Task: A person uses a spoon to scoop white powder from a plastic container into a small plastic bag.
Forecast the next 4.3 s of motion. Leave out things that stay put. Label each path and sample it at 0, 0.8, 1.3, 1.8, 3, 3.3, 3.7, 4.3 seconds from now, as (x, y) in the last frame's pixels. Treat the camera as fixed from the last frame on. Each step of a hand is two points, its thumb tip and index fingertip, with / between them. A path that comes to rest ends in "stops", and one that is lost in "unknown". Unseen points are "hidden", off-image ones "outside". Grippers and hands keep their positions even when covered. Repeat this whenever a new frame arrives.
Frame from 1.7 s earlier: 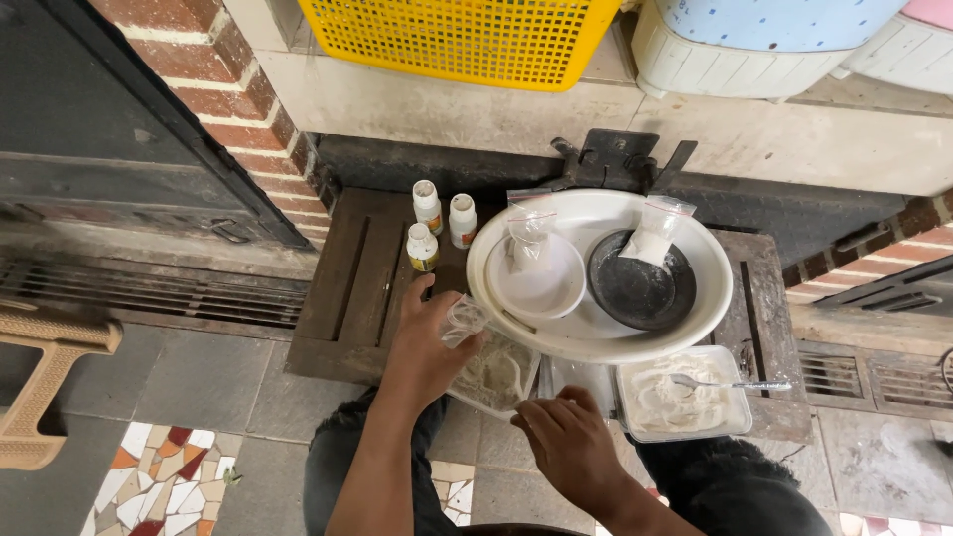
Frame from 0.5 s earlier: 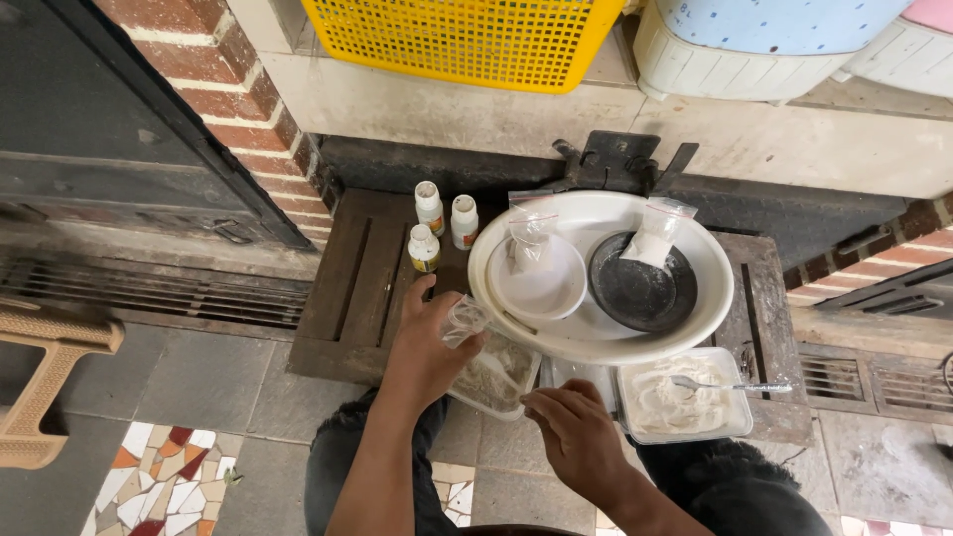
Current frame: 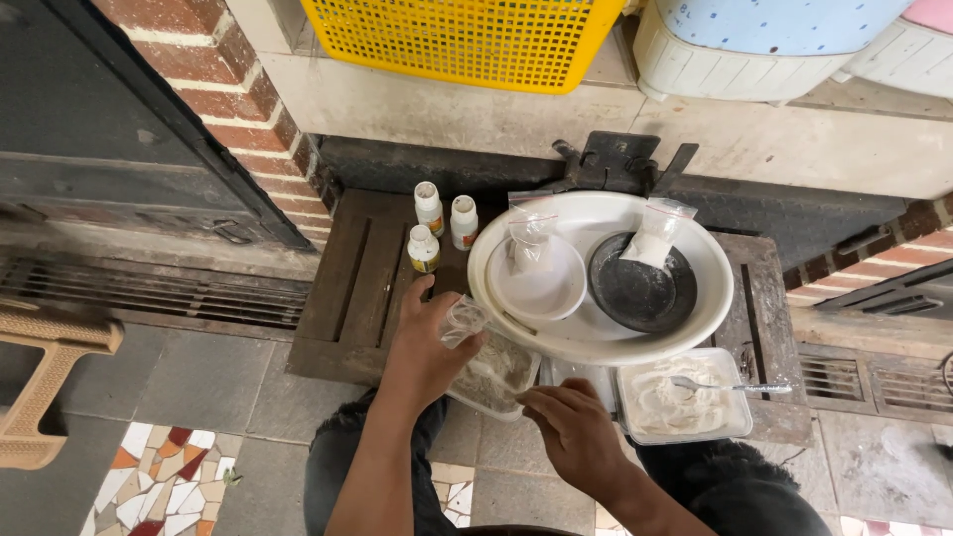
white plastic spoon: (509, 389) (514, 372) (523, 366) (524, 367) (532, 364) (549, 350) (540, 356) (527, 364)
small clear plastic bag: (465, 320) (463, 320) (464, 320) (464, 320) (459, 321) (472, 334) (476, 339) (455, 317)
left hand: (482, 333)/(463, 301) (480, 333)/(465, 302) (480, 333)/(462, 300) (481, 332)/(463, 299) (478, 333)/(459, 301) (488, 354)/(473, 321) (489, 358)/(485, 327) (471, 331)/(453, 296)
right hand: (523, 411)/(517, 398) (539, 394)/(528, 381) (547, 388)/(535, 374) (545, 381)/(536, 371) (574, 365)/(556, 364) (621, 363)/(599, 359) (583, 391)/(566, 385) (551, 383)/(543, 369)

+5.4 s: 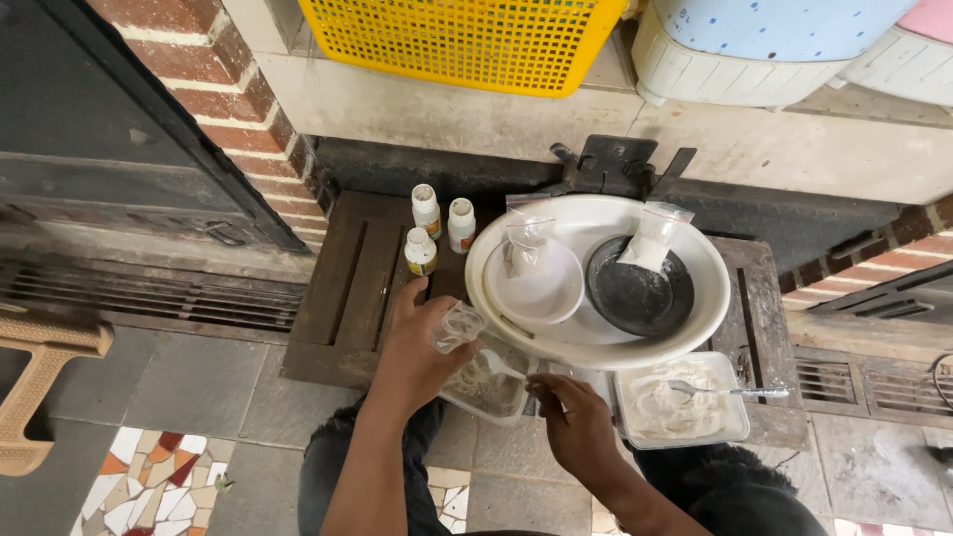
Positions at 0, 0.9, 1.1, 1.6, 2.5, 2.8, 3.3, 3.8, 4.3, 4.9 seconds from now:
white plastic spoon: (517, 374) (530, 368) (532, 363) (492, 371) (476, 381) (488, 376) (506, 372) (485, 397) (494, 384) (500, 379)
small clear plastic bag: (459, 326) (491, 354) (472, 344) (437, 314) (441, 314) (444, 314) stops
left hand: (479, 341)/(461, 306) (508, 380)/(507, 327) (484, 364)/(485, 329) (457, 323)/(436, 292) (463, 327)/(441, 292) (465, 327)/(445, 291) stops
right hand: (539, 391)/(527, 378) (565, 391)/(547, 389) (575, 400)/(558, 386) (512, 394)/(503, 381) (491, 411)/(481, 395) (507, 403)/(497, 390) (521, 401)/(512, 385) (501, 427)/(490, 414) (510, 412)/(501, 400) (519, 405)/(510, 393)

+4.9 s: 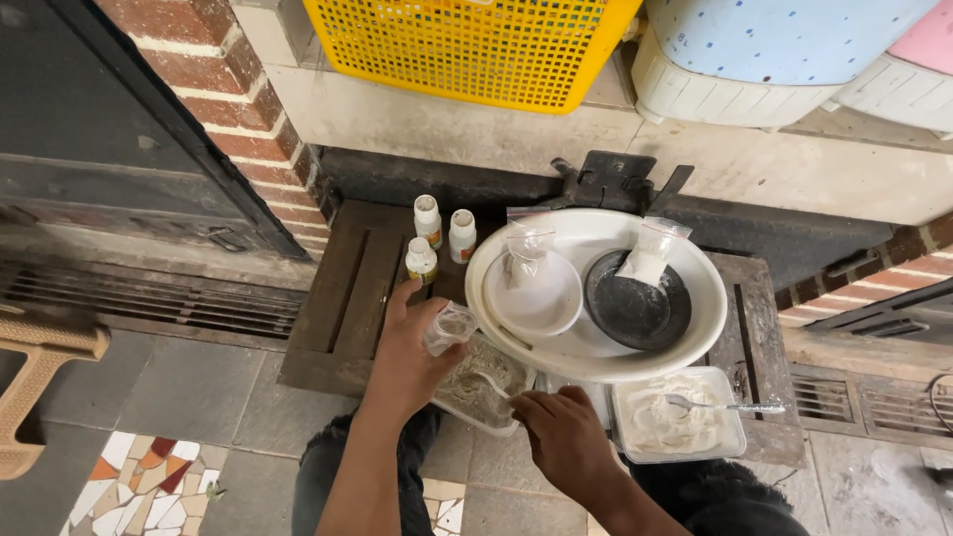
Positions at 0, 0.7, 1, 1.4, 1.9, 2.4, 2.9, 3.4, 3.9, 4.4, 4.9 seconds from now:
white plastic spoon: (499, 390) (500, 399) (509, 387) (515, 382) (519, 376) (550, 369) (542, 379) (525, 377) (524, 377) (545, 373) (536, 373)
small clear plastic bag: (450, 328) (454, 335) (454, 335) (455, 336) (455, 336) (474, 354) (456, 343) (464, 345) (464, 346) (472, 353) (447, 332)
left hand: (464, 343)/(450, 305) (471, 352)/(458, 314) (475, 351)/(460, 314) (476, 355)/(461, 316) (475, 353)/(458, 314) (487, 379)/(476, 345) (469, 360)/(453, 323) (476, 364)/(464, 328) (475, 363)/(463, 326) (480, 374)/(468, 337) (462, 348)/(445, 312)
right hand: (518, 416)/(509, 404) (518, 416)/(511, 406) (532, 405)/(523, 391) (534, 400)/(527, 387) (551, 384)/(541, 376) (617, 382)/(601, 380) (587, 401)/(577, 397) (547, 397)/(539, 387) (546, 395)/(538, 385) (604, 384)/(588, 382) (580, 402)/(572, 391)

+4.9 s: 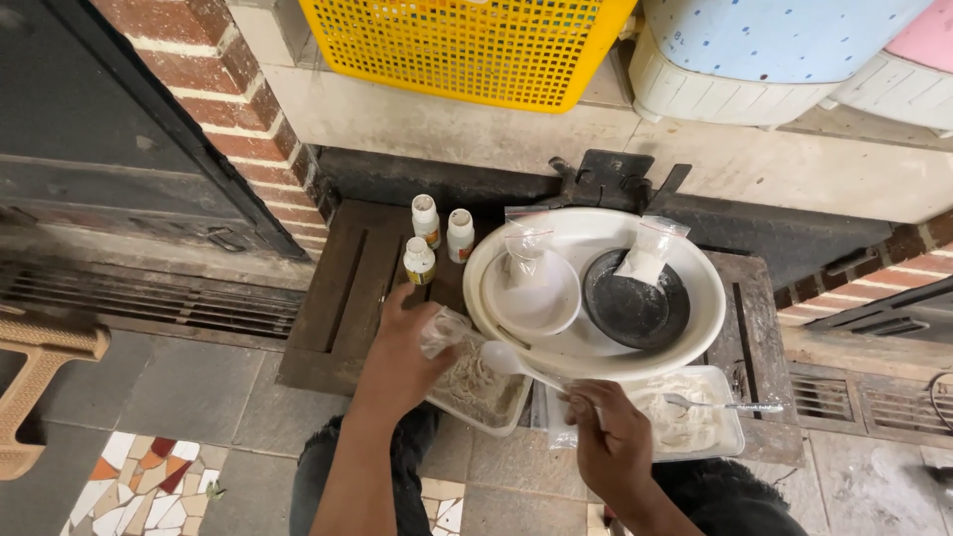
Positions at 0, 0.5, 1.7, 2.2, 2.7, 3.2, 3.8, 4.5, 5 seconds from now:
white plastic spoon: (533, 372) (491, 394) (504, 388) (513, 369) (510, 385) (521, 380) (517, 380) (511, 384) (515, 377)
left hand: (459, 347)/(442, 312) (464, 346)/(449, 307) (469, 353)/(456, 314) stops
right hand: (577, 401)/(569, 391) (520, 409)/(505, 400) (537, 399)/(524, 388) (555, 394)/(536, 374) (544, 400)/(531, 386) (544, 399)/(537, 388) (537, 401)/(528, 388) (532, 404)/(522, 390) (539, 398)/(532, 385)

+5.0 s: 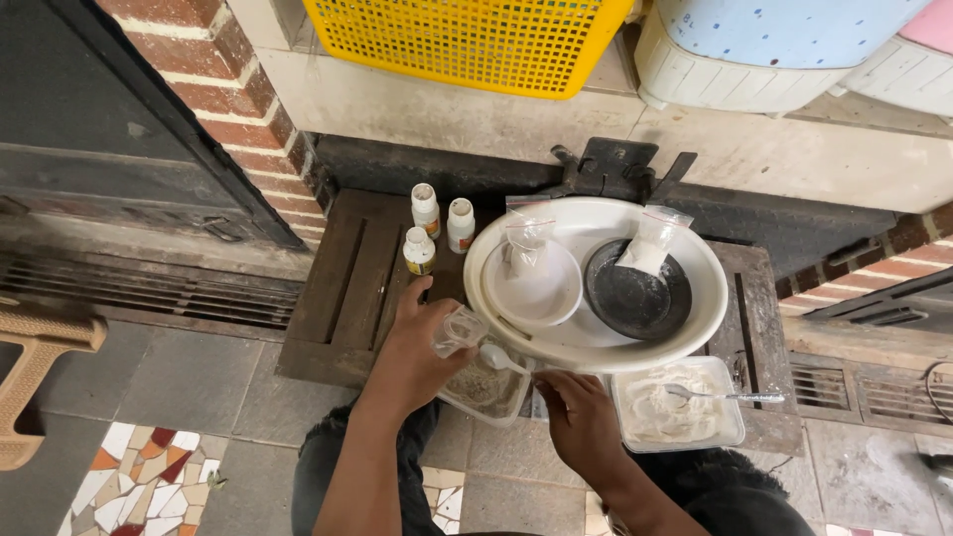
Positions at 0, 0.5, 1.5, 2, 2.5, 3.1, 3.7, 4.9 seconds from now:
white plastic spoon: (517, 368) (517, 369) (534, 366) (518, 378) (512, 378) (515, 371) (524, 368) (499, 380)
small clear plastic bag: (459, 331) (462, 333) (487, 357) (452, 331) (464, 335) (463, 336) (458, 335) (453, 327)
left hand: (474, 349)/(462, 308) (474, 352)/(462, 311) (501, 378)/(503, 336) (465, 348)/(452, 312) (477, 353)/(467, 326) (477, 354)/(467, 324) (467, 351)/(456, 320) (468, 342)/(453, 309)
right hand: (541, 388)/(534, 375) (542, 381)/(533, 372) (575, 390)/(557, 381) (549, 400)/(540, 390) (540, 397)/(529, 382) (539, 386)/(530, 373) (573, 370)/(556, 375) (524, 396)/(515, 385)

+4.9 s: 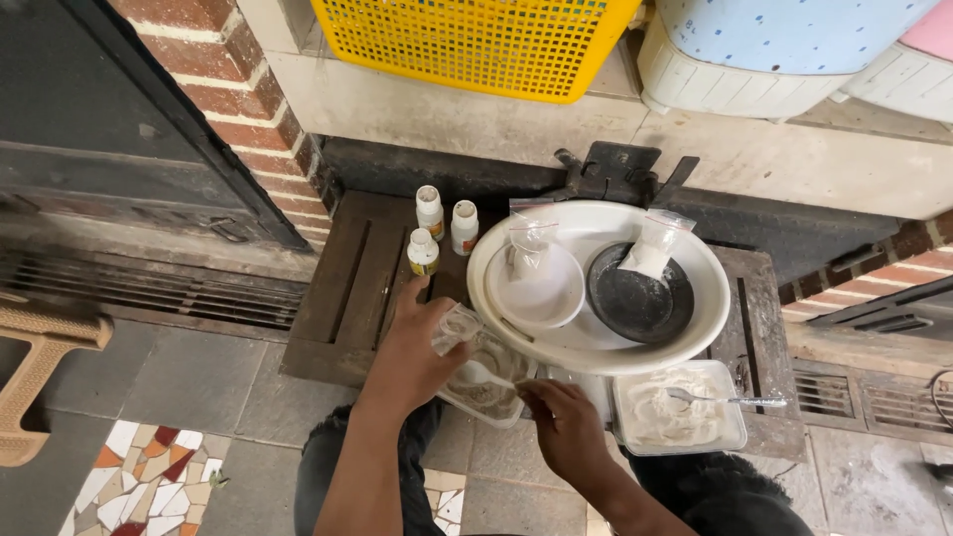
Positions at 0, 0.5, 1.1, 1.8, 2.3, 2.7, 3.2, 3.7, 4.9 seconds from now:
white plastic spoon: (500, 381) (506, 369) (514, 371) (521, 377) (502, 382) (495, 388) (497, 387) (510, 376) (517, 374)
right hand: (525, 397)/(517, 386) (522, 395)/(513, 378) (529, 400)/(523, 386) (544, 399)/(535, 393) (521, 409)/(516, 395) (513, 416)/(507, 404) (512, 412)/(507, 400) (524, 401)/(518, 387) (541, 390)/(534, 378)

